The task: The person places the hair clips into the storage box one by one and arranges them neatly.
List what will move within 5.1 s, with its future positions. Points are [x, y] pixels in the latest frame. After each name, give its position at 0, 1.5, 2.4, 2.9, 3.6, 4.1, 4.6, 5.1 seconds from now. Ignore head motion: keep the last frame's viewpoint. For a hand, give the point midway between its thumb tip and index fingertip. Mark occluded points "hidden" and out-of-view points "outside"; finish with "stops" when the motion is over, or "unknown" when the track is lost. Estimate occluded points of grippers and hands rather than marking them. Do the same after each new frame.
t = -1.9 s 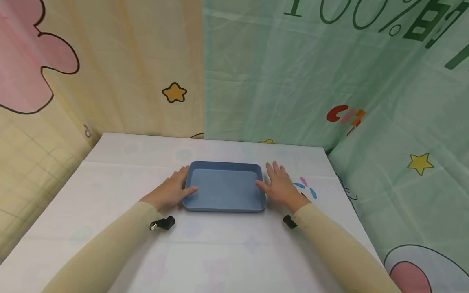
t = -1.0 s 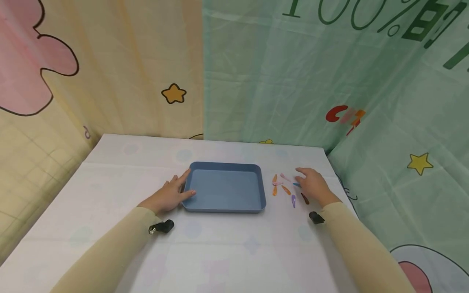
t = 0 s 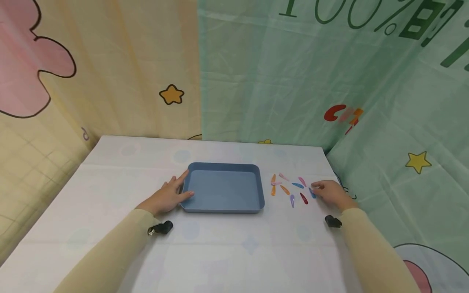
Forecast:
light blue hair clip: [312, 193] [312, 192] [312, 191] [313, 192] [311, 183] [303, 176] [283, 170] [262, 169]
right hand: [313, 189] [313, 196] [311, 193] [312, 194] [309, 182] [301, 176] [281, 170] [259, 169]

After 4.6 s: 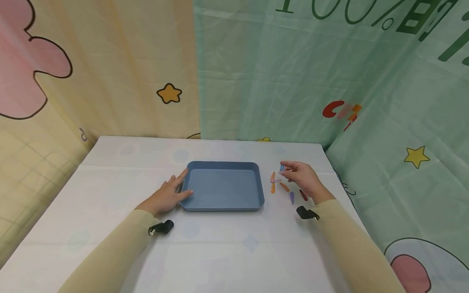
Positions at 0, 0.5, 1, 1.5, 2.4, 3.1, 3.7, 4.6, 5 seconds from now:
light blue hair clip: [282, 168] [261, 167] [241, 167] [226, 168] [208, 168] [200, 172] [197, 175] stops
right hand: [280, 168] [259, 167] [238, 169] [223, 169] [204, 170] [196, 173] [193, 177] stops

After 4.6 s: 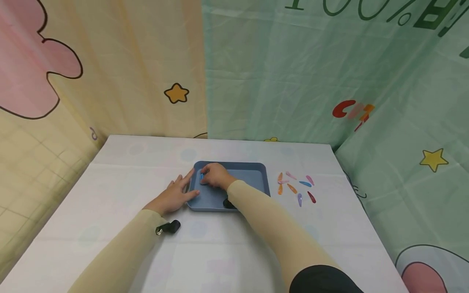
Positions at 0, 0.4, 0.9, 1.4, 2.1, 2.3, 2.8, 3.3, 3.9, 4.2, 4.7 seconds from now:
right hand: [198, 179] [198, 179] [198, 180] [197, 179] [205, 163] [212, 158] [250, 153] [287, 159] [310, 176] [312, 187] [313, 196]

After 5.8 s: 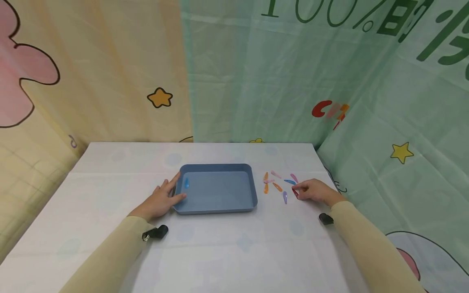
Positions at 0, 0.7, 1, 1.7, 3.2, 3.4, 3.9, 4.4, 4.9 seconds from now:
red hair clip: [295, 192] [296, 191] [295, 191] [295, 190] [249, 168] [237, 167] [217, 165] [202, 167] [195, 167]
right hand: [295, 195] [295, 194] [295, 193] [295, 193] [247, 168] [234, 166] [214, 165] [199, 169] [191, 167]

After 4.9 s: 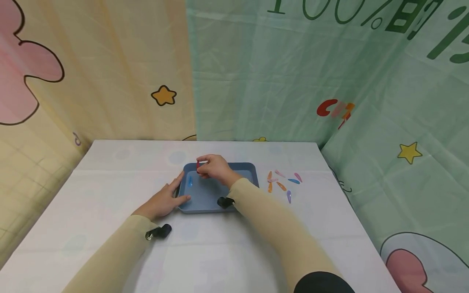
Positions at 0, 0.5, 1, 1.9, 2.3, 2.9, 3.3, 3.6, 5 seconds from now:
red hair clip: [198, 166] [196, 173] [197, 177] [196, 179] stops
right hand: [194, 166] [192, 173] [193, 179] [193, 181] [193, 181] [193, 182] [193, 182] [193, 182] [237, 152]

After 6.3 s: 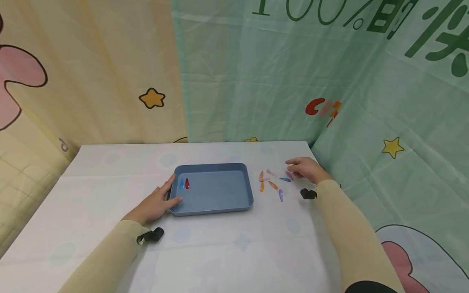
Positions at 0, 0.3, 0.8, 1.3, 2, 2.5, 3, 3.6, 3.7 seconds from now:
pink hair clip: [289, 175] [289, 175] [289, 175] [288, 174] [289, 173] [288, 173] [289, 172] [277, 160] [272, 160]
right hand: [286, 166] [287, 171] [288, 173] [289, 173] [288, 174] [288, 174] [288, 171] [275, 159] [272, 159]

